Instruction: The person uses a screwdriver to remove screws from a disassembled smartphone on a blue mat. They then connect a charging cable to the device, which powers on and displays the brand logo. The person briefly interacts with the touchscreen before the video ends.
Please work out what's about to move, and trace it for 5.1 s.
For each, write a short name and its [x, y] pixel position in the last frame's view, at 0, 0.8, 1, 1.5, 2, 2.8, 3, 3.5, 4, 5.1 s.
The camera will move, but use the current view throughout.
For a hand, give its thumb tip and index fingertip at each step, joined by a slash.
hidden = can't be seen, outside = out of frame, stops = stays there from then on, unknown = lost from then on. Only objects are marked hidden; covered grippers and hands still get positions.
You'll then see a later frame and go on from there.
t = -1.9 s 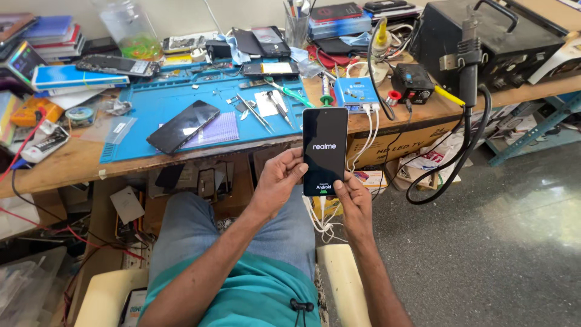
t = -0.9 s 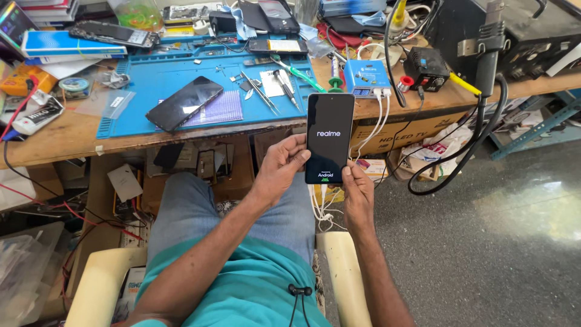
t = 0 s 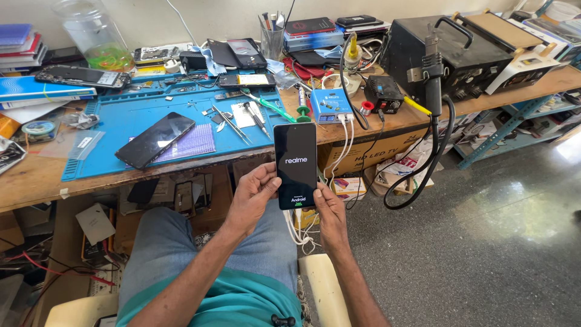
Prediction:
left hand: [279, 179]/[286, 165] [280, 179]/[287, 166] [281, 179]/[287, 165] [281, 179]/[288, 165] [281, 179]/[288, 165] [291, 133]/[267, 137] [300, 130]/[269, 135] [270, 140]/[276, 128] [275, 150]/[272, 128] [277, 183]/[280, 173]

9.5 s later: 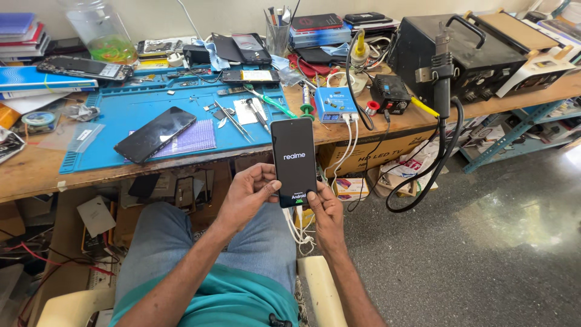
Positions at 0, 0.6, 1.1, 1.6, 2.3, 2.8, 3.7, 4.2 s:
black realme smartphone with white charging cable: [294, 163] [295, 162] [295, 162] [293, 163] [269, 169] [272, 172] [267, 173] [269, 176]
left hand: [279, 183]/[282, 174] [279, 183]/[282, 174] [279, 183]/[282, 175] [265, 164]/[282, 162] [237, 156]/[282, 154] [242, 159]/[285, 160] stops
right hand: [309, 193]/[303, 182] [310, 194]/[304, 182] [310, 193]/[304, 183] [308, 194]/[301, 183] [292, 202]/[284, 195] [288, 228]/[299, 184] [298, 275]/[291, 238] [281, 223]/[286, 192]

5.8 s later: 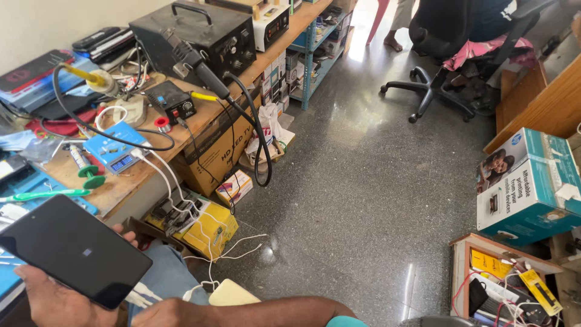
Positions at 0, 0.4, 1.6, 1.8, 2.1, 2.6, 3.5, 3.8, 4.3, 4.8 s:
black realme smartphone with white charging cable: [74, 252] [35, 222] [51, 249] [57, 249] [61, 247] [60, 249] [73, 245] [109, 239] [66, 253] [71, 254]
left hand: [16, 268]/[77, 219] outside/[33, 202] outside/[63, 217] outside/[69, 217] outside/[74, 215] outside/[74, 217] [15, 256]/[86, 215] [62, 244]/[117, 213] [1, 262]/[79, 218] [4, 268]/[79, 222]

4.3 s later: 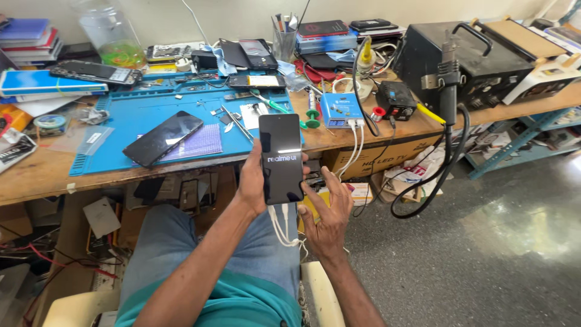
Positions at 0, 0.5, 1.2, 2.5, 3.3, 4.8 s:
black realme smartphone with white charging cable: [281, 159] [283, 161] [286, 161] [302, 102] [299, 98] [299, 98]
black smartphone with colorful wallpaper: [163, 138] [163, 138] [163, 138] [163, 138] [166, 137] [159, 96]
left hand: [254, 137]/[298, 143] [254, 142]/[297, 146] [255, 145]/[297, 146] [140, 170]/[163, 157] [142, 146]/[131, 106] [129, 61]/[146, 65]
right hand: [298, 205]/[306, 181] [306, 200]/[295, 202] [306, 202]/[297, 207] [312, 116]/[319, 113] [195, 119]/[199, 103] [153, 76]/[157, 79]

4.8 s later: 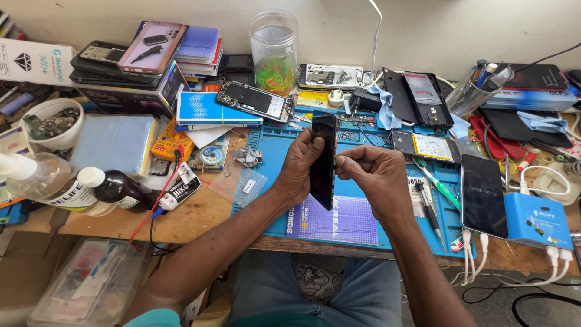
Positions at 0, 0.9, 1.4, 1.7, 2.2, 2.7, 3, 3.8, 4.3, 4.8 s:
black smartphone with colorful wallpaper: [322, 160] [325, 153] [333, 151] [333, 150] [336, 152] [351, 137] [351, 142] [349, 142] stops
left hand: [319, 140]/[327, 135] [308, 133]/[319, 130] [303, 133]/[348, 141] [302, 134]/[347, 141] [307, 134]/[350, 140] [324, 118]/[368, 125] [322, 126]/[360, 133] [318, 123]/[362, 129] stops
right hand: [339, 160]/[338, 159] [344, 172]/[341, 157] [351, 173]/[347, 158] [334, 205]/[335, 180] [364, 191]/[365, 148] [364, 192]/[362, 157] [339, 199]/[338, 166] [363, 190]/[369, 154] [332, 208]/[333, 177] [353, 186]/[354, 160]

